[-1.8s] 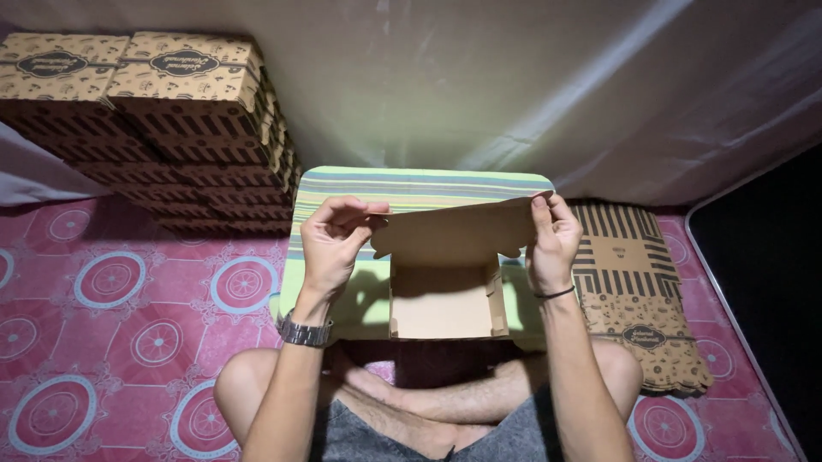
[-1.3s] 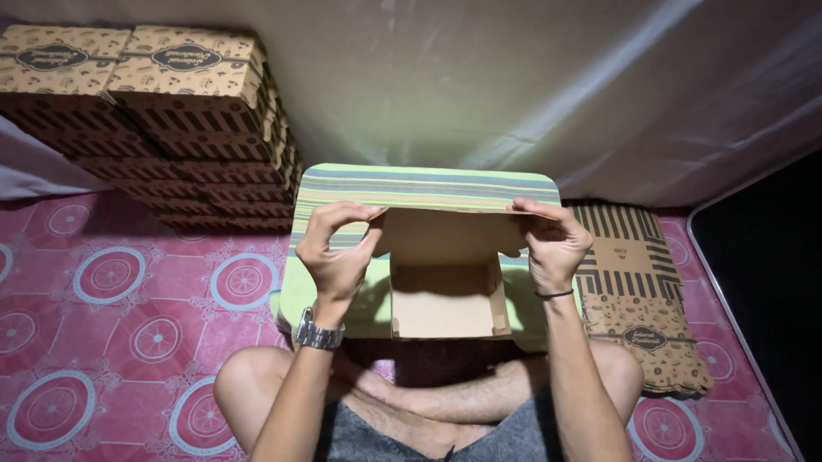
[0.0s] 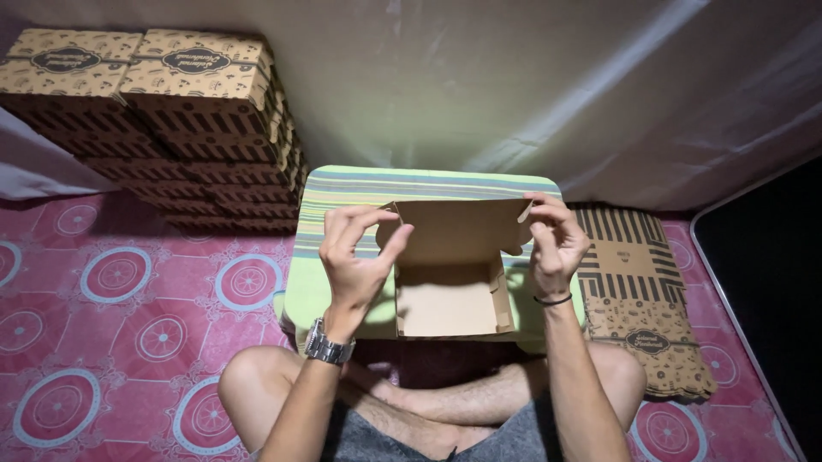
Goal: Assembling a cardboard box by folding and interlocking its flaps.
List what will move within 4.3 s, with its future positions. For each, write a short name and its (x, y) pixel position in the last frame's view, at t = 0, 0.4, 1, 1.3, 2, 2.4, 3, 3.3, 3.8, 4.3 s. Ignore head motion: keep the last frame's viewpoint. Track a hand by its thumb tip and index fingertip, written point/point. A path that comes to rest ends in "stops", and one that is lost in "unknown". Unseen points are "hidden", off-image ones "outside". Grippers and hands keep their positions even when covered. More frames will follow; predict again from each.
printed brown cardboard box: (452, 267) (455, 266) (454, 270) (456, 272) (455, 272) (447, 272) (416, 274) stops
left hand: (407, 225)/(394, 218) (397, 216)/(389, 208) (392, 226)/(390, 216) (388, 231)/(394, 228) (394, 232)/(406, 229) (395, 233)/(381, 216) (496, 251)/(476, 247) (482, 248)/(475, 249) stops
right hand: (535, 218)/(533, 213) (522, 217)/(534, 211) (517, 226)/(539, 218) (526, 227)/(539, 224) (524, 232)/(533, 227) (518, 231)/(532, 225) (481, 245)/(489, 231) (490, 246)/(499, 228) (491, 247)/(510, 219) (491, 247)/(507, 230)

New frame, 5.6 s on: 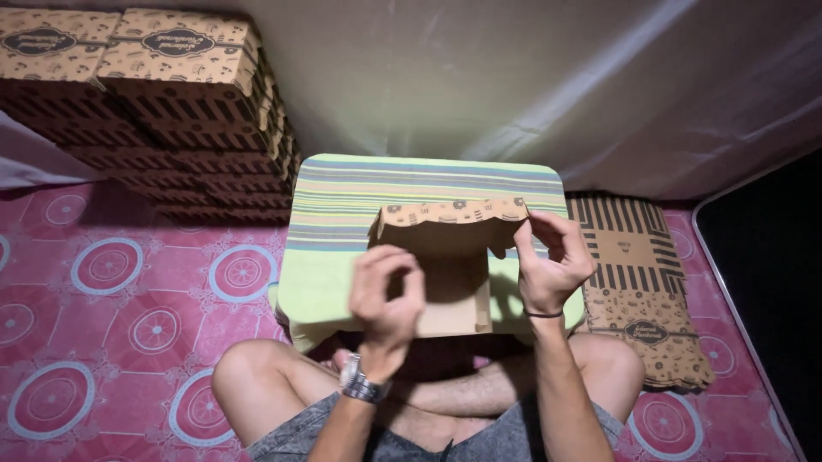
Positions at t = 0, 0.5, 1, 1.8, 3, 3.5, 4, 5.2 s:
left hand: (411, 261)/(415, 262) (394, 232)/(387, 207) (387, 233)/(387, 219) (394, 244)/(389, 232) (389, 236)/(391, 229) (388, 236)/(385, 225) (385, 233)/(385, 230) (405, 256)/(393, 243)
right hand: (524, 217)/(536, 210) (527, 218)/(540, 195) (515, 239)/(561, 223) (402, 242)/(407, 236) (398, 244)/(398, 238) (401, 245)/(401, 236) (399, 251)/(402, 239) (409, 246)/(405, 245)

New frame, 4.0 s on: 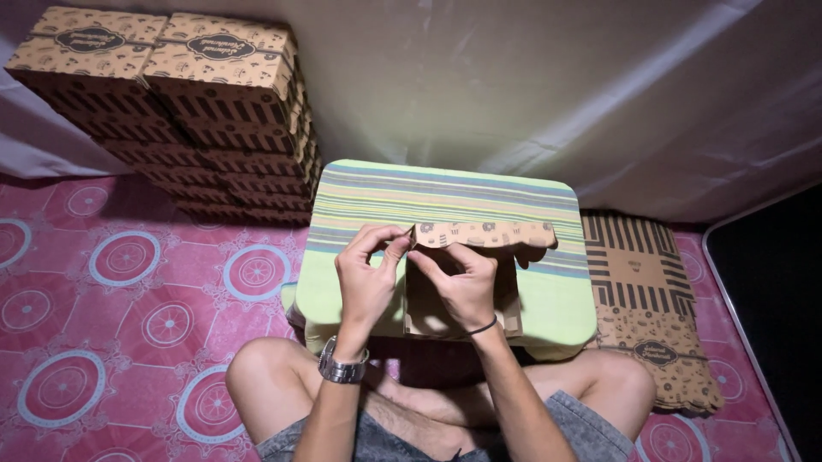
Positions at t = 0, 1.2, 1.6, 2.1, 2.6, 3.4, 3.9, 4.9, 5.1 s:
left hand: (408, 236)/(408, 234) (428, 260)/(417, 247) (412, 243)/(413, 243) (410, 237)/(410, 234) (410, 230)/(413, 232) (412, 234)/(417, 204) (411, 248)/(407, 206) (401, 275)/(418, 244) (399, 282)/(415, 249)
right hand: (420, 256)/(423, 243) (429, 251)/(425, 250) (440, 247)/(437, 243) (529, 246)/(550, 235) (543, 242)/(554, 228) (553, 242)/(557, 216) (534, 252)/(538, 232) (523, 290)/(513, 254) (530, 305)/(507, 265)

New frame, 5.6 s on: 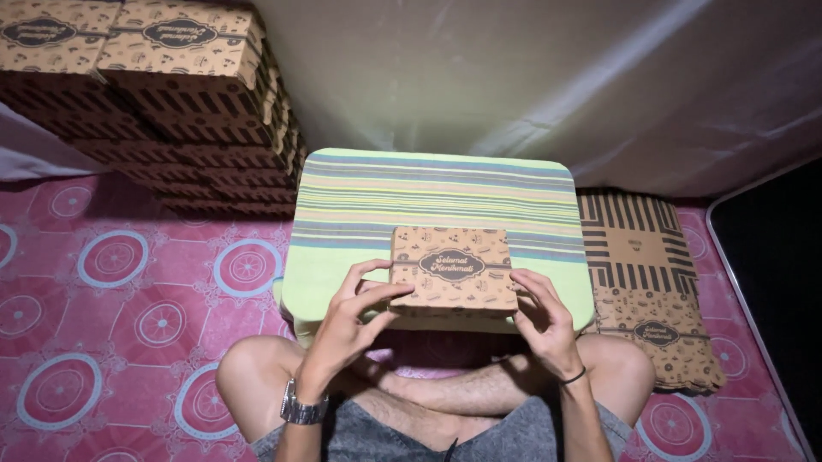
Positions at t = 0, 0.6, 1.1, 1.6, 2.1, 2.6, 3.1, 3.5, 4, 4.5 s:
left hand: (396, 319)/(412, 288) (398, 321)/(407, 290) (407, 308)/(420, 287) (449, 303)/(453, 292) (456, 307)/(455, 300) (399, 307)/(405, 295) (392, 308)/(387, 291) (398, 307)/(389, 285) (391, 268)/(389, 248) (401, 248)/(375, 229)
right hand: (513, 316)/(512, 277) (506, 324)/(503, 294) (490, 318)/(488, 290) (460, 306)/(456, 299) (459, 307)/(458, 303) (498, 317)/(494, 304) (496, 312)/(507, 297) (512, 313)/(514, 294) (499, 279)/(504, 249) (504, 259)/(528, 226)

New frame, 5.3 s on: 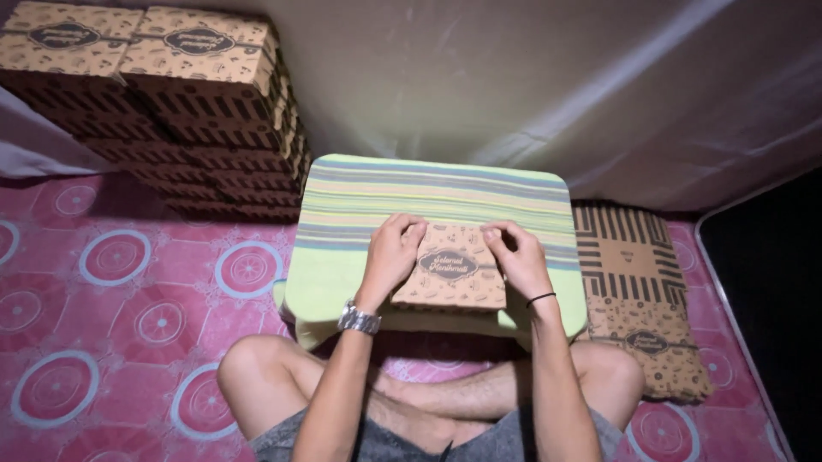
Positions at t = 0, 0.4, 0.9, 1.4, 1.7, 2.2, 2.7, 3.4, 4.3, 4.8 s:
printed brown cardboard box: (450, 267) (451, 269) (447, 268) (387, 293) (191, 266) (252, 266) (259, 239) (266, 233) stops
left hand: (423, 226)/(427, 226) (447, 227)/(446, 231) (403, 282)/(369, 258) (385, 337)/(317, 306) (188, 311)/(166, 307) (244, 281)/(215, 291) (259, 254)/(267, 264) (435, 273)/(431, 236) (456, 291)/(451, 253) (456, 289)/(452, 254)
right hand: (486, 236)/(483, 225) (463, 231)/(459, 229) (514, 275)/(508, 256) (436, 353)/(453, 300) (483, 305)/(492, 280) (475, 300)/(486, 276) (475, 301)/(485, 276) (477, 271)/(484, 254) (581, 336)/(615, 295) (598, 325)/(616, 299)

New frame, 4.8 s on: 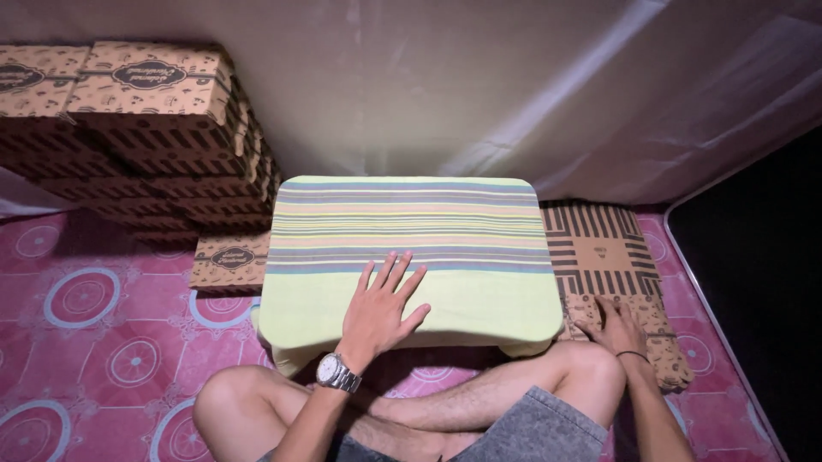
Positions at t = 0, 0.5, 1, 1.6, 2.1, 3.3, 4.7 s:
flat printed cardboard box blank: (609, 289) (609, 289) (615, 291) (614, 289) (620, 292) (684, 276) (415, 255)
left hand: (429, 305)/(424, 268) (430, 306)/(423, 270) (430, 306)/(423, 271) (430, 305)/(423, 271) (429, 306)/(421, 264) (434, 313)/(415, 256) (329, 247)/(300, 222)
right hand: (579, 324)/(594, 297) (574, 315)/(591, 290) (595, 313)/(595, 307) (593, 315)/(603, 309) (617, 304)/(628, 302) (747, 288)/(799, 228) (454, 315)/(445, 285)

